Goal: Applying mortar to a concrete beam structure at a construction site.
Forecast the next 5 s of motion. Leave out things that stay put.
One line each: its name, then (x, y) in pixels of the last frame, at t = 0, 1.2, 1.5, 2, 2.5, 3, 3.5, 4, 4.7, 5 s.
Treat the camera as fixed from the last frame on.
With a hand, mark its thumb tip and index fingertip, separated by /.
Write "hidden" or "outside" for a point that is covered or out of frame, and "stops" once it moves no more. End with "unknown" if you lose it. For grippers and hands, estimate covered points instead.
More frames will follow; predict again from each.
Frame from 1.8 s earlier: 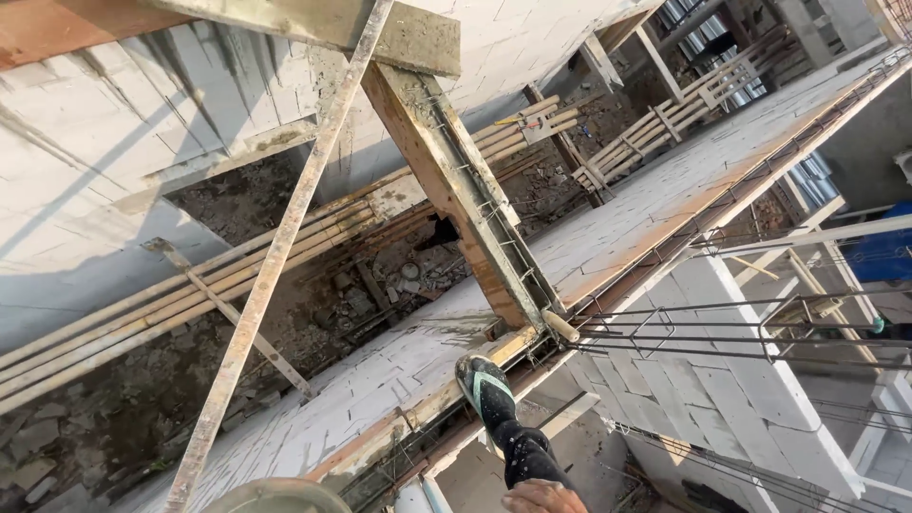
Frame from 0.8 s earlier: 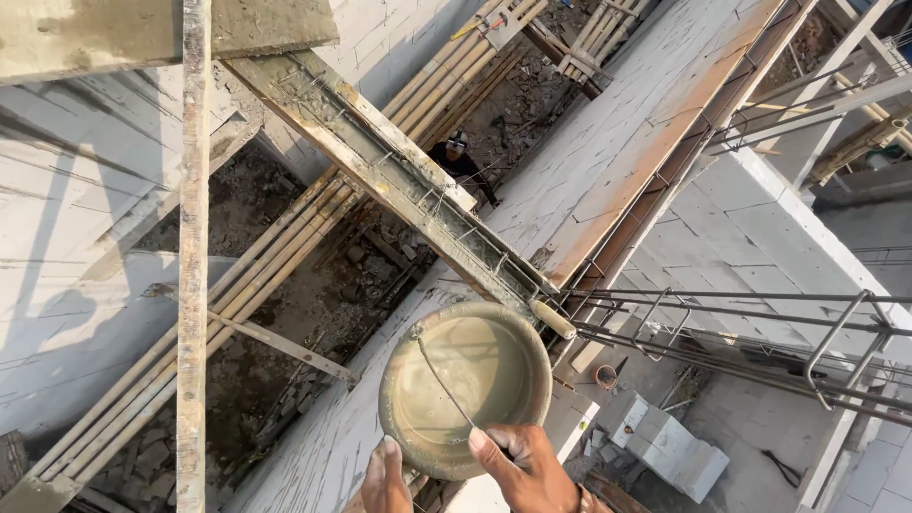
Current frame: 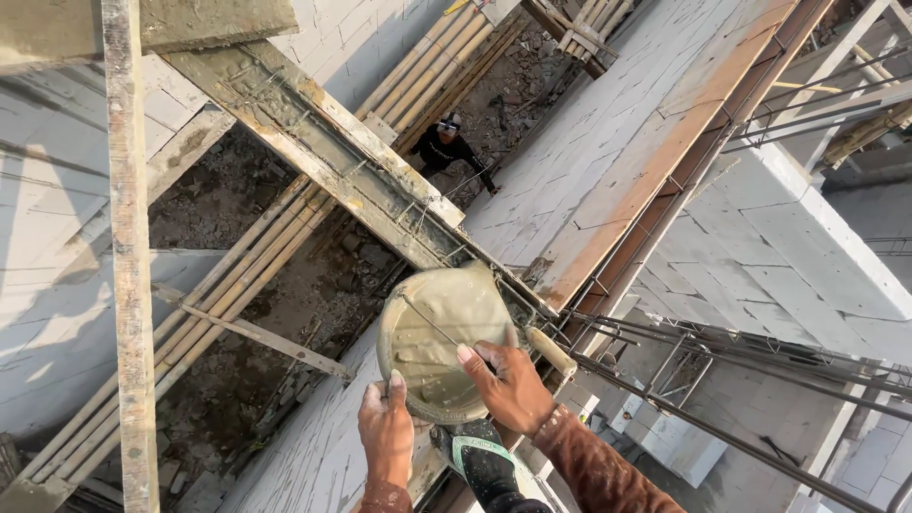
mortar-coated bucket with wire handle: (446, 343) (394, 300) (409, 305) (299, 232) (355, 269) (466, 358) (435, 388) (439, 398) (557, 409) (541, 408)
trowel with wooden handle: (536, 338) (536, 338) (536, 338) (536, 338) (536, 338) (536, 338) (536, 338) (564, 320) (614, 474) (603, 457)
left hand: (396, 372)/(405, 387) (388, 308)/(382, 322) (398, 327)/(401, 330) (308, 227)/(306, 247) (387, 270)/(381, 286) (419, 393)/(418, 408) (397, 414)/(417, 420) (461, 437)/(458, 429) (527, 436)/(503, 430) (502, 443)/(493, 438)
right hand: (463, 356)/(473, 362) (472, 253)/(470, 276) (474, 248)/(471, 267) (373, 174)/(375, 196) (453, 234)/(449, 257) (497, 371)/(497, 377) (477, 456)/(487, 435) (573, 360)/(574, 339) outside/(646, 497) (626, 509)/(636, 465)

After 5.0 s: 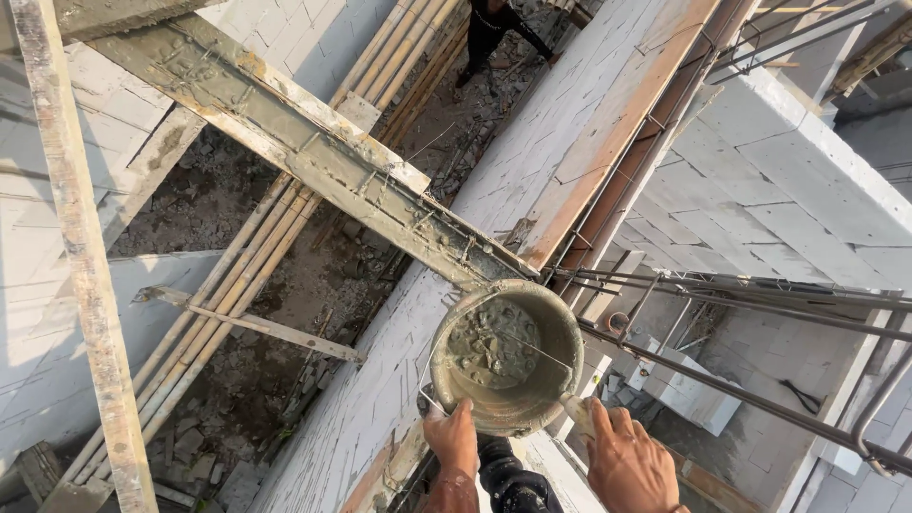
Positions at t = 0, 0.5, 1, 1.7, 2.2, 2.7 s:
mortar-coated bucket with wire handle: (506, 356) (408, 384) (362, 389) (383, 337) (365, 371) (355, 409)
trowel with wooden handle: (566, 395) (482, 369) (404, 420) (498, 368) (511, 367) (429, 375)
left hand: (469, 395)/(462, 392) (384, 409)/(366, 421) (305, 428)/(292, 383) (349, 378)/(343, 375) (328, 420)/(323, 422) (321, 438)/(314, 394)
right hand: (588, 441)/(596, 397) (508, 390)/(504, 376) (423, 458)/(417, 422) (521, 416)/(518, 376) (527, 411)/(534, 366) (456, 393)/(441, 364)

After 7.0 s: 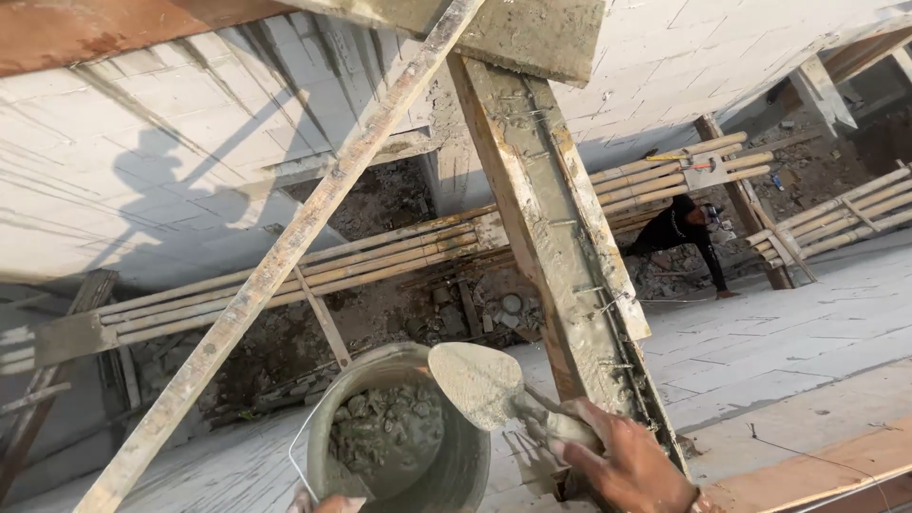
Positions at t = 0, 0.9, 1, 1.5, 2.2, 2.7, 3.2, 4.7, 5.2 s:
mortar-coated bucket with wire handle: (399, 435) (390, 446) (404, 451) (451, 416) (472, 385) (417, 426) (450, 422) (481, 365) (451, 394)
trowel with wooden handle: (519, 413) (448, 379) (469, 409) (490, 460) (613, 313) (588, 332) (478, 427) (588, 288) (552, 263)
left hand: (334, 483)/(346, 474) (389, 479)/(385, 473) (391, 480)/(389, 475) (407, 460)/(398, 422) (428, 423)/(414, 403) (405, 460)/(403, 446) (406, 494)/(400, 478) (431, 393)/(416, 376) unknown
right hand: (572, 435)/(568, 409) (483, 404)/(487, 381) (501, 428)/(503, 409) (509, 498)/(504, 455) (622, 357)/(632, 325) (593, 371)/(612, 345) (521, 466)/(495, 428) (602, 324)/(587, 308) (555, 326)/(558, 288)

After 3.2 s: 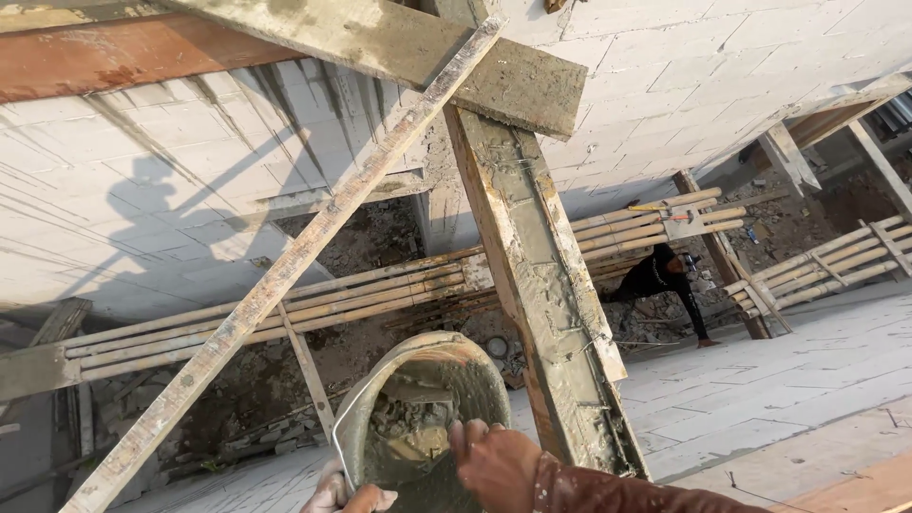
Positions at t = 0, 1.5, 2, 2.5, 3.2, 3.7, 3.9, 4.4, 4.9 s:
mortar-coated bucket with wire handle: (422, 425) (453, 363) (422, 393) (396, 419) (425, 391) (451, 334) (430, 351) (370, 412) (379, 386)
trowel with wooden handle: (447, 425) (556, 289) (522, 264) (411, 425) (445, 440) (565, 330) (580, 308) (454, 396) (445, 366)
left hand: (375, 498)/(368, 481) (402, 389)/(388, 373) unknown
right hand: (489, 463)/(464, 426) (569, 324)/(556, 309) (523, 324)/(527, 289) (451, 468)/(434, 434) (477, 477)/(456, 468) (582, 375)/(564, 351) (574, 348)/(592, 333) (493, 429)/(471, 378) (457, 398)/(453, 373)

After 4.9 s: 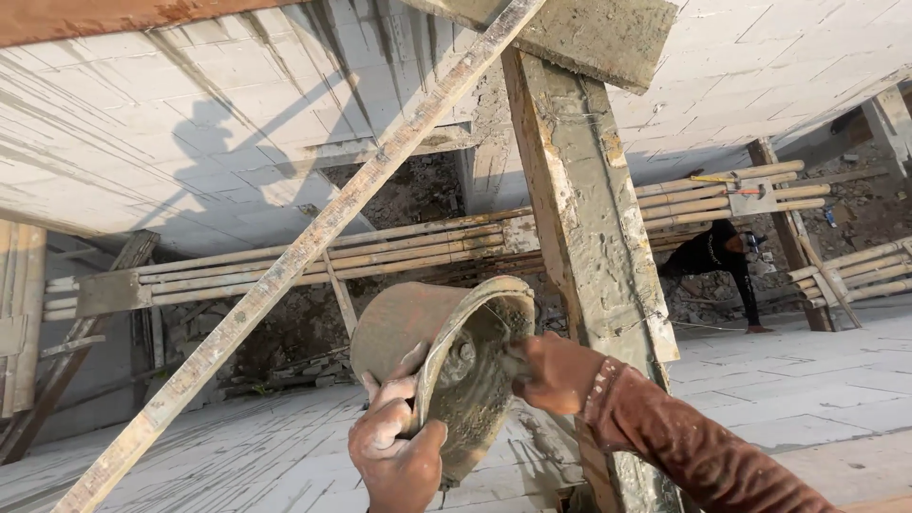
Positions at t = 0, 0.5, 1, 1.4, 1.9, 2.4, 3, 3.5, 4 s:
mortar-coated bucket with wire handle: (445, 370) (480, 359) (476, 324) (427, 352) (441, 367) (418, 368) (475, 339) (453, 355) (421, 376)
trowel with wooden handle: (507, 356) (485, 398) (589, 289) (614, 190) (463, 379) (476, 364) (521, 378) (596, 115) (495, 379)
left hand: (429, 424)/(422, 438) (431, 413)/(414, 410) (421, 341)/(407, 323) (365, 413)/(360, 398) (403, 401)/(392, 411) (394, 437)/(371, 458) (407, 355)/(395, 347) (382, 386)/(379, 383) (368, 437)/(363, 429)
right hand: (518, 391)/(514, 364) (516, 426)/(492, 416) (623, 317)/(591, 293) (592, 237)/(608, 210) (514, 438)/(477, 388) (504, 388)/(491, 365) (574, 406)/(529, 391) (589, 146)/(582, 144) (527, 426)/(499, 375)

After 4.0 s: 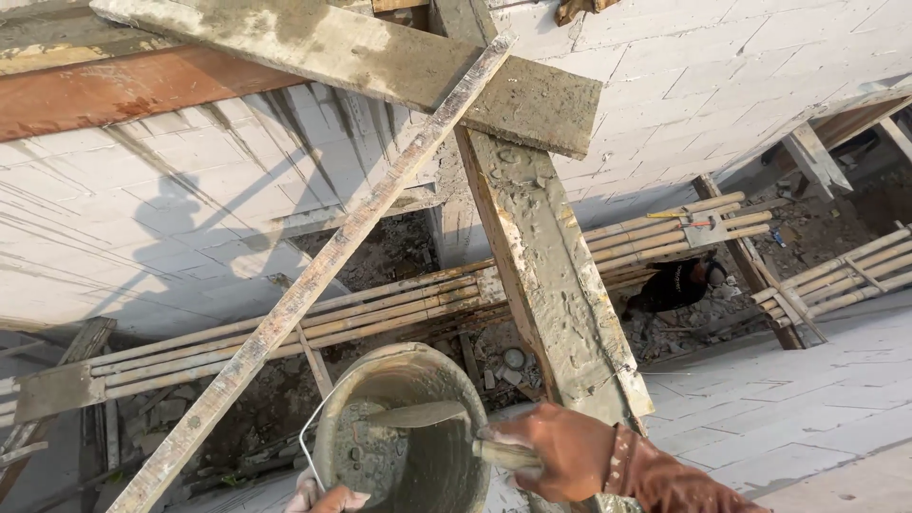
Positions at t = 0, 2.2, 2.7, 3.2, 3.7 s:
mortar-coated bucket with wire handle: (400, 435) hidden hidden hidden (319, 473)
trowel with wooden handle: (469, 435) (627, 359) (554, 246) (526, 162) (505, 248)
right hand: (506, 480)/(473, 429) (620, 395)/(634, 371) (543, 270)/(563, 264) (516, 202)/(538, 191) (529, 304)/(525, 264)

